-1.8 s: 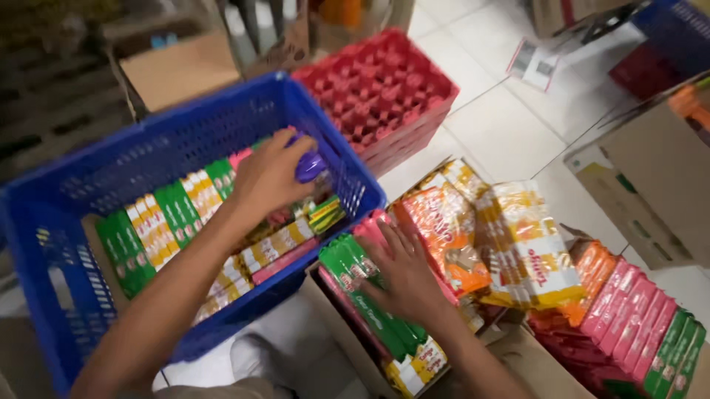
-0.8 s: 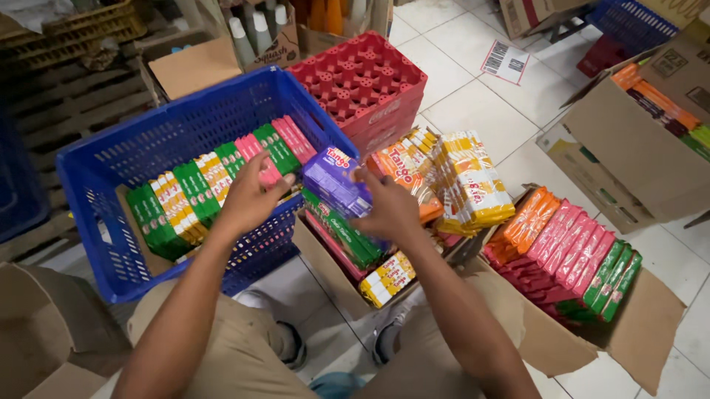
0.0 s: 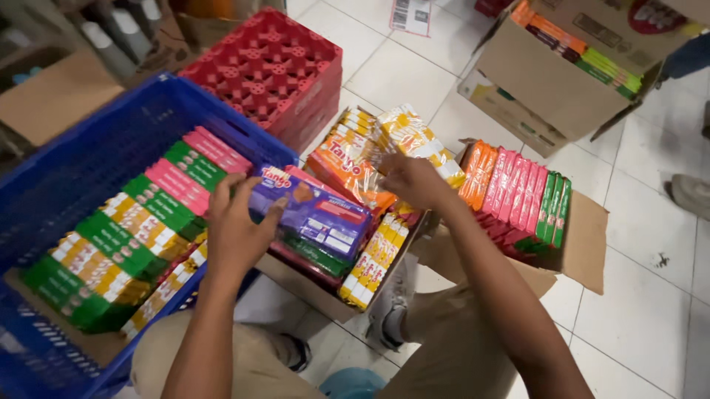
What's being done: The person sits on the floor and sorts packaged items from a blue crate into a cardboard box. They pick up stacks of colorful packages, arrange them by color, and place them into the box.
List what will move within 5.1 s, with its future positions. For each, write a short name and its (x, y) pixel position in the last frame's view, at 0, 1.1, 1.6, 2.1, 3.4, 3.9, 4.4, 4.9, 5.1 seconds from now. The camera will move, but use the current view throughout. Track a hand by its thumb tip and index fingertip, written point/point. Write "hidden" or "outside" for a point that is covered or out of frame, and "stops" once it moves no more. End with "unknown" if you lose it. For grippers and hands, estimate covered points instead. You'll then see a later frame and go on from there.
stack of orange wafer packs: (351, 168) (339, 167) (332, 164) (345, 175) stops
stack of yellow-white wafer packs: (422, 146) (422, 146) (422, 146) (409, 146) (357, 152) (357, 152) (352, 148) (345, 155) (355, 159)
stack of yellow-white wafer packs: hidden hidden hidden (423, 184) (415, 166) (420, 153) (425, 149) stops
left hand: (282, 205)/(260, 180) (296, 202)/(276, 180) (300, 206)/(280, 176) (324, 210)/(313, 179) (323, 214)/(314, 182) stops
right hand: (380, 186)/(381, 171) (348, 188)/(337, 153) (338, 187)/(327, 168) (400, 170)/(419, 118) (387, 138)/(393, 125) (405, 158)/(417, 114) (347, 157)/(349, 123) (346, 188)/(338, 149) (345, 189)/(337, 153)

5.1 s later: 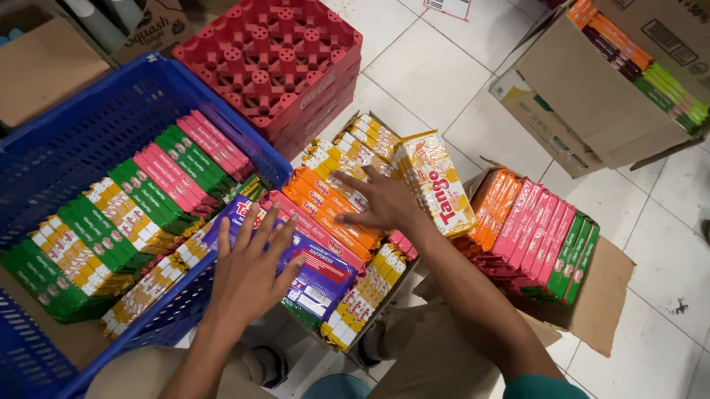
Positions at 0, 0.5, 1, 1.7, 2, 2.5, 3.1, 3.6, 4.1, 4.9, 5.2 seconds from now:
stack of purple wafer packs: (285, 256) (285, 256) (285, 256) (285, 256) (285, 256) (285, 256) (285, 256) (285, 256) (257, 245) (301, 200) (404, 130)
stack of yellow-white wafer packs: (435, 184) (434, 187) (414, 190) (410, 183) (411, 179) (397, 148) (382, 160) stops
left hand: (304, 259)/(296, 218) (300, 261)/(297, 221) (300, 259)/(296, 219) (300, 260)/(295, 223) (301, 260)/(296, 221) (300, 262)/(295, 222) (300, 261)/(295, 221) (300, 263)/(291, 224) (211, 255)/(212, 230) (231, 273)/(213, 236) (234, 266)/(213, 236)
right hand: (336, 221)/(334, 174) (427, 185)/(440, 196) (403, 195)/(425, 163) (408, 216)/(413, 160) (419, 214)/(423, 154) (397, 171)/(423, 131) (359, 173)/(361, 143) (345, 188)/(353, 144) (274, 304)/(269, 236) (313, 252)/(304, 187) (413, 156)/(415, 99)

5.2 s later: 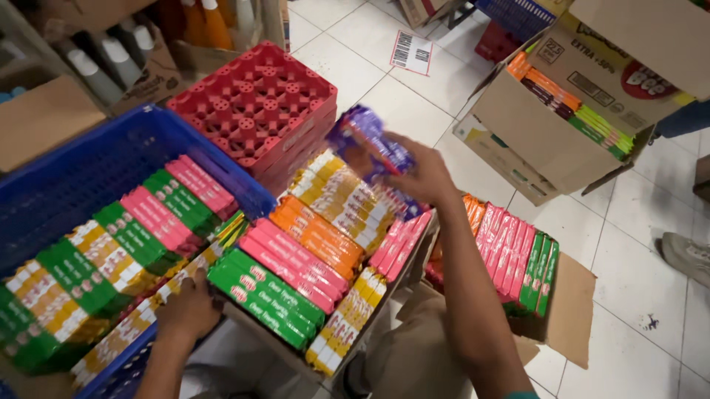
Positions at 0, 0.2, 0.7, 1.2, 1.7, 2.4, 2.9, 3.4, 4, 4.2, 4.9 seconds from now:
stack of purple wafer packs: (375, 161) (382, 149) (360, 160) (371, 166) stops
stack of green wafer packs: (229, 231) (229, 231) (229, 231) (229, 231) (229, 231) (229, 231) (232, 234) (246, 230) (190, 197) (176, 212) (343, 303)
left hand: (221, 298)/(200, 270) (229, 300)/(205, 272) (207, 303)/(195, 281) (229, 303)/(204, 274) (228, 306)/(211, 276) (137, 335)/(151, 326) (212, 262)/(213, 230) (248, 249)/(241, 213) (188, 225)/(167, 173) (164, 248)/(146, 186) outside/(316, 302)
right hand: (384, 181)/(382, 134) (383, 164)/(383, 131) (353, 169)/(354, 147) (336, 185)/(341, 150) (256, 294)/(255, 233) (267, 289)/(254, 261) (252, 258)/(234, 236) (264, 274)/(254, 250) (253, 272)/(249, 247) (251, 248)/(257, 217) (377, 294)/(358, 258)

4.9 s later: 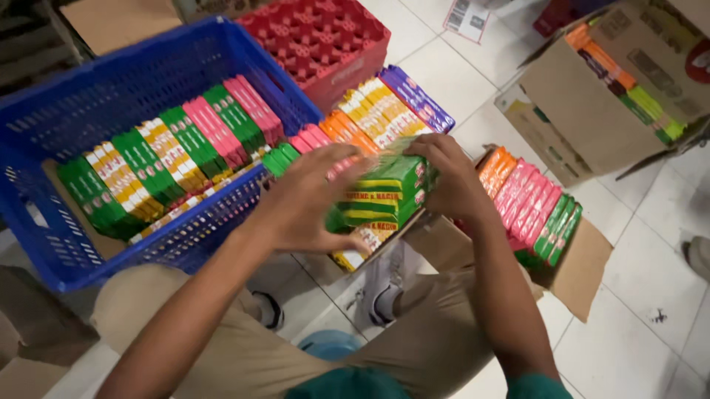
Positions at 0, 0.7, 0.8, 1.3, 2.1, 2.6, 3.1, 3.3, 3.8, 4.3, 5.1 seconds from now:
stack of green wafer packs: (385, 191) (378, 225) (378, 226) (375, 226) (381, 221) stops
stack of yellow-white wafer packs: (171, 152) (171, 152) (171, 152) (171, 152) (171, 152) (171, 152) (163, 144) (160, 143) (158, 147) (158, 144) (150, 80)
left hand: (363, 251)/(373, 161) (294, 220)/(289, 210) (296, 220)/(290, 211) (300, 231)/(296, 220) (276, 198)/(275, 187) (178, 181)/(182, 178) (197, 179)/(199, 175) (187, 182)/(194, 180) (144, 139)/(160, 139) (181, 164)/(169, 134) (172, 129)/(108, 74)
right hand: (413, 194)/(406, 151) (389, 245)/(358, 199) (368, 260)/(357, 201) (350, 227)/(348, 189) (330, 209)/(326, 177) (312, 193)/(302, 167) (309, 192)/(300, 164) (303, 188)/(295, 162) (297, 184)/(292, 160) (298, 184)/(294, 162) (298, 154)/(296, 138)

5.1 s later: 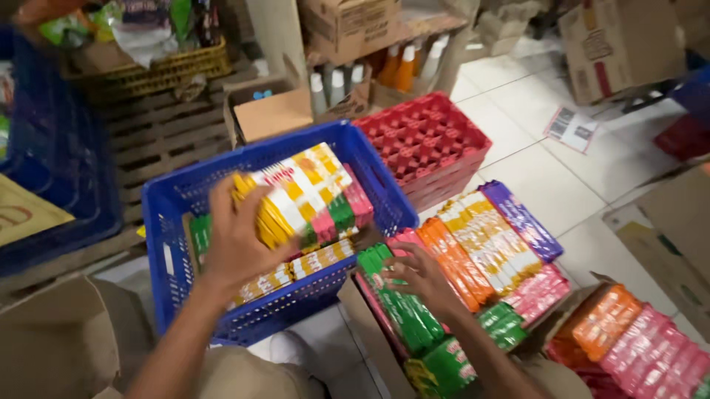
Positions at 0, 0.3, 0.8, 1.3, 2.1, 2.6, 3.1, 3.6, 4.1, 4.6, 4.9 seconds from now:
stack of yellow-white wafer packs: (294, 193) (396, 249) (570, 269) (538, 291) (542, 295) (548, 294) (592, 198) stops
cardboard box of wafer packs: (455, 294) (455, 294) (455, 294) (455, 294) (441, 281) (448, 279) (448, 277) (474, 254) (502, 220) (499, 204) (494, 201)
left hand: (298, 234)/(268, 189) (417, 324)/(404, 286) (406, 306)/(399, 263) (381, 285)/(361, 249) (386, 335)/(369, 321) (399, 331)/(375, 309) (409, 315)/(404, 312) (443, 301)/(410, 297) (503, 253)/(501, 275) (478, 242)/(454, 228) (461, 238)/(428, 214)
right hand: (394, 264)/(393, 244) (447, 258)/(410, 233) (628, 278)/(696, 255) (540, 271)/(571, 259) (543, 271)/(581, 269) (525, 277)/(570, 276) (519, 306)/(561, 319) (549, 263)/(582, 266) (578, 229)/(612, 231) (578, 210)/(540, 216) (568, 208)/(528, 212)

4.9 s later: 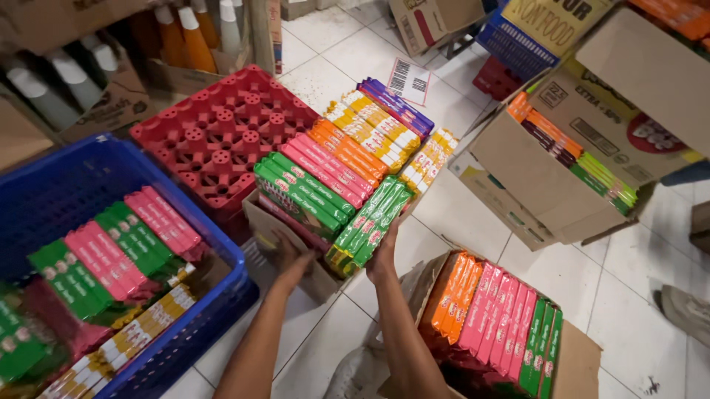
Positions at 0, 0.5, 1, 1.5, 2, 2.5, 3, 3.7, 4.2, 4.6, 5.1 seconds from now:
blue plastic crate: (98, 279) (98, 279) (98, 279) (79, 310) (45, 358) outside (4, 395) outside (80, 336) stops
left hand: (316, 250)/(273, 230) (314, 284)/(304, 265) outside outside outside outside outside outside outside outside outside
right hand: (402, 204)/(370, 207) (386, 252)/(375, 261) outside/(105, 383) (127, 398)/(120, 380) outside outside outside outside (78, 391)/(67, 380) (61, 370)/(50, 354) (44, 377)/(44, 322)

